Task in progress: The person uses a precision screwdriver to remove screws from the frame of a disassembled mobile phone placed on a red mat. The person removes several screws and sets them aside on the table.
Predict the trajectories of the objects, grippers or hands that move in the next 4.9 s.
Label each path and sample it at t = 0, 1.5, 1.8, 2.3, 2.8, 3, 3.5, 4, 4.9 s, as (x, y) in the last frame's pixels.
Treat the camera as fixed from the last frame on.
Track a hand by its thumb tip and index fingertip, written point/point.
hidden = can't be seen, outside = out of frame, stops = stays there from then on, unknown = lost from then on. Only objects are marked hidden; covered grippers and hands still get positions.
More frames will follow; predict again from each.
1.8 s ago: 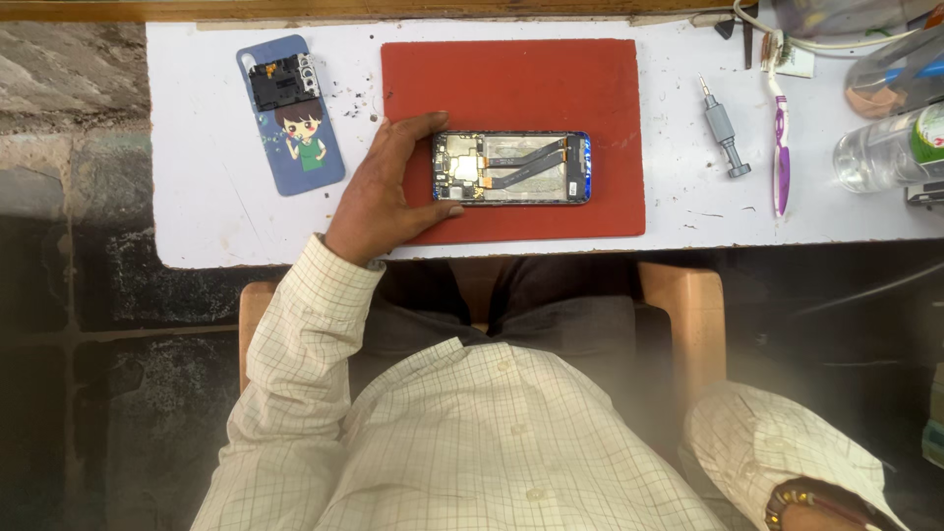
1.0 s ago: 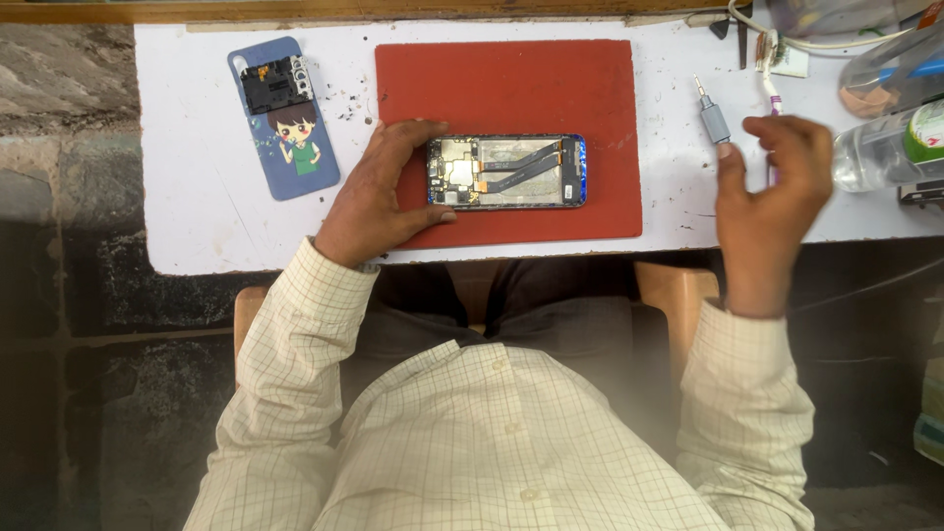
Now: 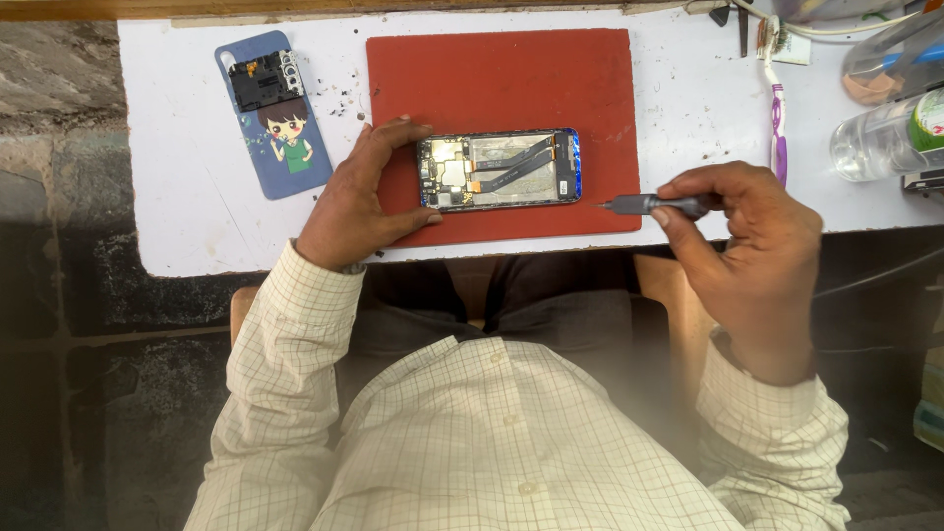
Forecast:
grey precision screwdriver: (659, 205) (608, 178) (610, 182) (598, 180) (600, 178) (608, 169) (624, 186) (647, 192) (622, 213)
right hand: (658, 207)/(679, 188) (587, 192)/(638, 160) (580, 188)/(636, 162) (597, 187)/(631, 154) (588, 193)/(630, 154) (592, 189)/(642, 148) (617, 195)/(670, 167) (634, 200)/(704, 180) (612, 217)/(653, 201)

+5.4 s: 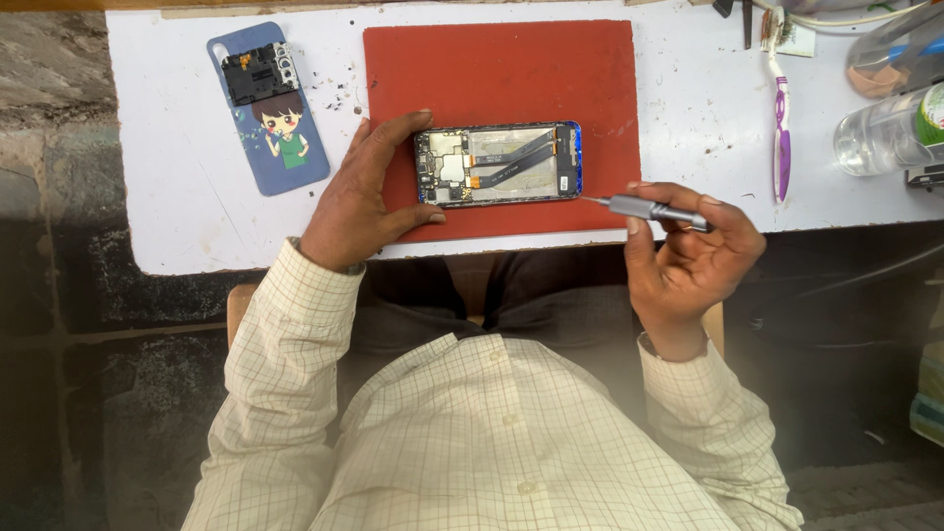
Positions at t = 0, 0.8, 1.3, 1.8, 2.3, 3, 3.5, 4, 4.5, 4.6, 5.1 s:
grey precision screwdriver: (649, 209) (609, 186) (600, 175) (595, 173) (585, 172) (591, 175) (587, 181) (592, 190) (630, 157) (632, 152) (652, 155)
left hand: (446, 220)/(426, 120) (446, 220)/(426, 122) (444, 221)/(428, 122) (443, 219)/(426, 121) (443, 220)/(426, 122) (441, 223)/(424, 125) (441, 223)/(425, 125) (461, 197)/(456, 146) (549, 165)/(543, 153) (544, 150)/(539, 145) (502, 56)/(496, 44)
right hand: (633, 213)/(702, 202) (595, 200)/(640, 161) (568, 182)/(600, 144) (566, 184)/(580, 166) (562, 190)/(585, 158) (566, 188)/(578, 162) (570, 199)/(589, 159) (596, 204)/(595, 190) (610, 172)/(650, 154) (613, 164)/(655, 149) (635, 161)/(672, 154)

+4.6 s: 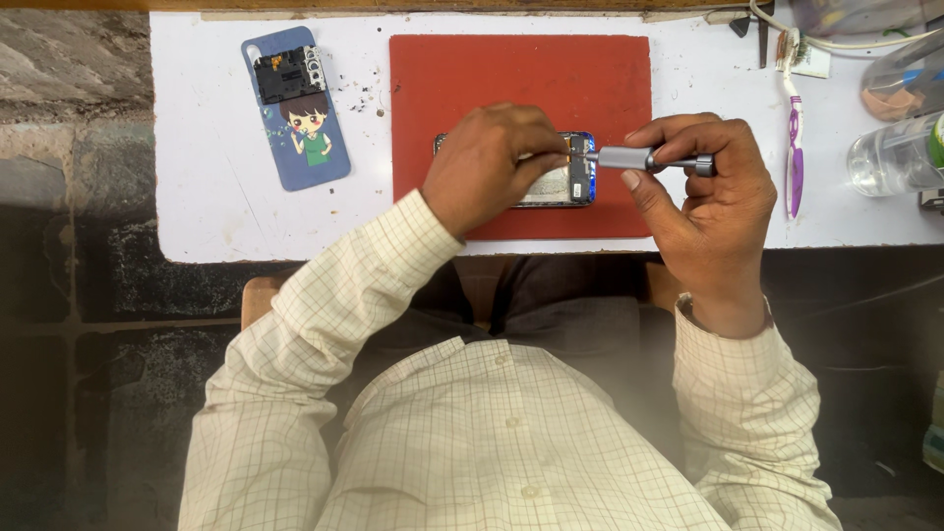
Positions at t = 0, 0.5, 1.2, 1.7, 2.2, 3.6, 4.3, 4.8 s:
grey precision screwdriver: (646, 159) (666, 164) (649, 168) (635, 158) (626, 157) (613, 147) (610, 143) (609, 153)
left hand: (558, 156)/(554, 150) (520, 63)/(515, 51) (472, 227)/(466, 115) (466, 228)/(456, 118) stops
right hand: (627, 171)/(669, 157) (648, 169)/(685, 164) (627, 179)/(666, 142) (617, 169)/(646, 123) (611, 167)/(645, 115) (584, 165)/(638, 133) (590, 161)/(628, 132) (582, 164)/(626, 138)

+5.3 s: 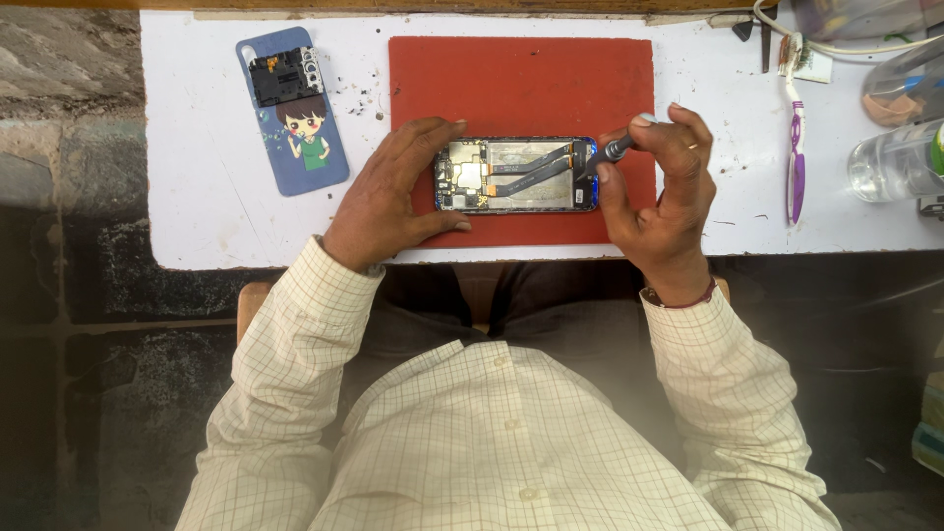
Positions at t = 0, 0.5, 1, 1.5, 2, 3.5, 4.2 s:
grey precision screwdriver: (614, 149) (604, 163) (661, 147) (684, 156) (659, 142) (618, 126) (604, 127)
tiny dark screw: hidden hidden (577, 165) hidden hidden (543, 80) (543, 80)
left hand: (471, 232)/(462, 126) (469, 222)/(467, 128) (569, 175)/(564, 157) (540, 97)/(527, 94) (532, 87)/(507, 85) (463, 231)/(449, 144) (462, 230)/(449, 144)
right hand: (597, 162)/(636, 125) (595, 172)/(626, 135) (640, 160)/(726, 124) (666, 163)/(758, 141) (638, 153)/(715, 129) (580, 141)/(646, 95) (586, 144)/(636, 95)

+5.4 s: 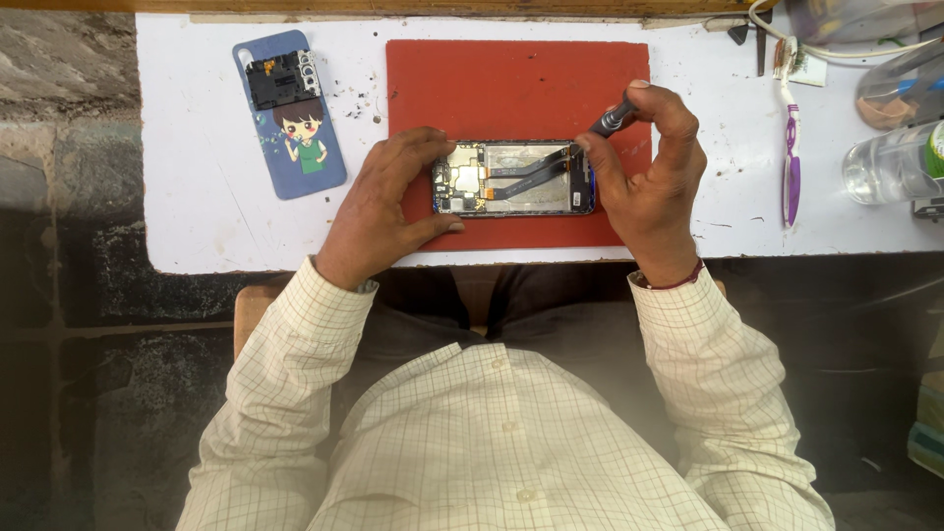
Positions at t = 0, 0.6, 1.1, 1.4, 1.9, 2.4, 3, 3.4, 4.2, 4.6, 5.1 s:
grey precision screwdriver: (614, 119) (604, 130) (614, 119) (618, 121) (606, 131) (622, 118) (639, 132) (668, 126) (705, 172) (679, 184) (700, 195)
tiny dark screw: hidden hidden hidden hidden hidden hidden hidden (579, 142) (538, 67) stops
left hand: (459, 230)/(449, 146) (459, 230)/(449, 147) (459, 230)/(449, 148) (460, 230)/(450, 148) (460, 230)/(450, 149) (460, 230)/(450, 149) (539, 178)/(528, 140) (565, 139)/(552, 136) (492, 88)/(490, 77) (468, 224)/(459, 128) (466, 229)/(457, 136)
right hand: (581, 136)/(632, 92) (598, 142)/(629, 100) (603, 133)/(640, 94) (598, 136)/(639, 100) (607, 144)/(637, 101) (596, 134)/(646, 92) (621, 140)/(683, 110) (651, 135)/(739, 112) (689, 176)/(773, 161) (665, 193)/(747, 178) (688, 200)/(774, 194)

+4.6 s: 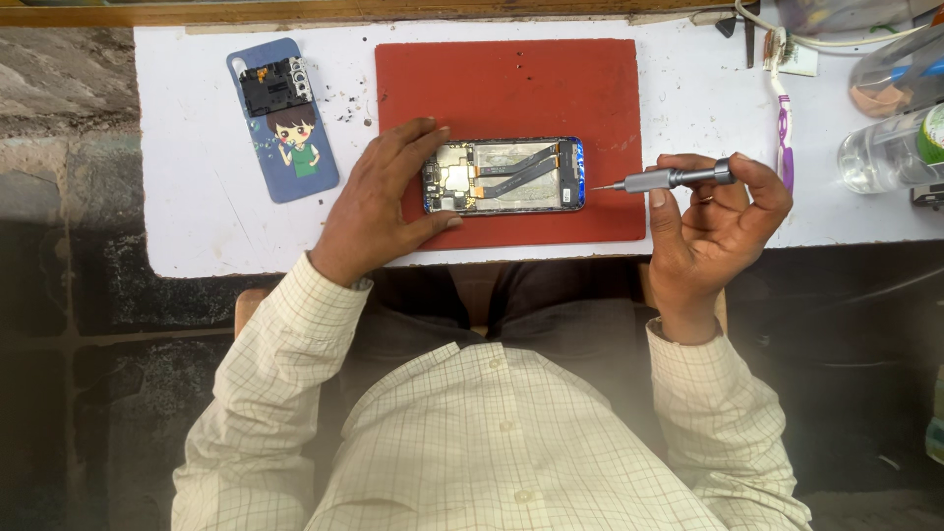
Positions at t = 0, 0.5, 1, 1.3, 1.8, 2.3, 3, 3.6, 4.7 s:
grey precision screwdriver: (665, 178) (687, 189) (707, 191) (704, 192) (663, 194) (644, 213) (632, 186) (607, 155) (612, 151)
right hand: (652, 188)/(732, 170) (676, 195)/(761, 185) (693, 197)/(782, 190) (690, 198)/(780, 190) (648, 204)/(732, 191) (633, 219)/(706, 206) (620, 195)/(680, 181) (576, 165)/(622, 115) (602, 165)/(637, 127)

